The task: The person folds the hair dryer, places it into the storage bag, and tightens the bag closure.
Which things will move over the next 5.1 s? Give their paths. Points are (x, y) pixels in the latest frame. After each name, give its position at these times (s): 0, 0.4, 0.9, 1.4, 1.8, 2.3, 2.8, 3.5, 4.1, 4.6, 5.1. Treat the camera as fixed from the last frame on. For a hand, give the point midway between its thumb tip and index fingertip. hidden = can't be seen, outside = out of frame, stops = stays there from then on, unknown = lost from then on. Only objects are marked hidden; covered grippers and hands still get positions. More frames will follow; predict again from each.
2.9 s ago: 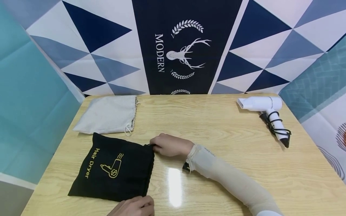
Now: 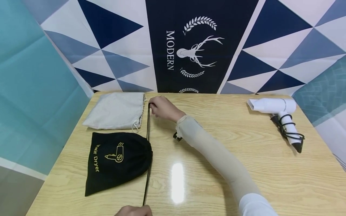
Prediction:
right hand: (155, 109) (149, 131) (134, 160) (159, 150) (184, 139) (220, 126) (263, 111) (294, 123) (292, 127) (292, 130) (293, 130)

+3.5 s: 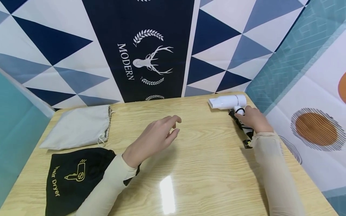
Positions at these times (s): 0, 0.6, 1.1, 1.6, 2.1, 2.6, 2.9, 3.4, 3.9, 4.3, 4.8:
white folding hair dryer: (235, 108) (235, 108) (235, 108) (236, 107) (228, 104) (224, 101) (219, 99) (212, 99) (200, 101) (190, 104) (181, 107)
left hand: (184, 126) (199, 113) (213, 104) (223, 103) (219, 104) (216, 98) (211, 97) (204, 97) (192, 101) (184, 106) (177, 111)
right hand: (245, 115) (245, 119) (245, 121) (246, 121) (244, 117) (238, 114) (233, 116) (226, 113) (215, 113) (208, 113) (202, 115)

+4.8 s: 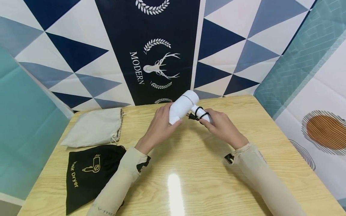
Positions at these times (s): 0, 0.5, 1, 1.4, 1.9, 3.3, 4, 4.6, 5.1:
white folding hair dryer: (187, 109) (180, 112) (173, 117) (169, 121) (166, 124) (164, 123) (165, 122) (169, 125) (165, 132)
left hand: (183, 113) (176, 118) (168, 116) (164, 117) (163, 116) (161, 114) (161, 114) (164, 116) (162, 119)
right hand: (207, 116) (202, 119) (196, 123) (194, 126) (191, 129) (191, 126) (192, 125) (192, 125) (186, 131)

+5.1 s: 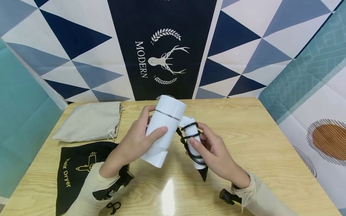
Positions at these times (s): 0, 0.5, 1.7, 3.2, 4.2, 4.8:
white folding hair dryer: (174, 133) (180, 138) (186, 146) (172, 127) (170, 129) (163, 126)
left hand: (171, 118) (178, 120) (184, 133) (169, 115) (149, 126) (125, 119)
right hand: (196, 133) (201, 132) (208, 132) (190, 135) (190, 130) (181, 126)

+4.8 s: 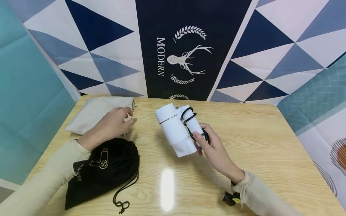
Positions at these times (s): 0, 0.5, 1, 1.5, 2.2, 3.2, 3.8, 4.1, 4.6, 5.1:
white folding hair dryer: (180, 130) (179, 129) (180, 129) (177, 129) (171, 127) (153, 123) (145, 123) (143, 124) (136, 123) (132, 123)
left hand: (140, 118) (138, 113) (135, 121) (129, 116) (126, 111) (122, 111) stops
right hand: (200, 131) (198, 130) (198, 130) (196, 129) (190, 126) (170, 120) (161, 119) (158, 119) (151, 118) (146, 118)

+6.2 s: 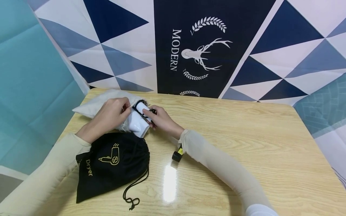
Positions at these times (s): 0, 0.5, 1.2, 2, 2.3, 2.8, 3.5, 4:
light gray drawstring bag: (110, 108) (110, 107) (114, 108) (112, 108) (113, 109) (112, 109) (114, 110) (119, 109)
left hand: (134, 109) (136, 107) (141, 110) (140, 112) (140, 113) (138, 118) (139, 124) (138, 128)
right hand: (149, 112) (145, 109) (144, 108) (136, 107) (134, 107) (137, 109) (145, 109) (161, 107)

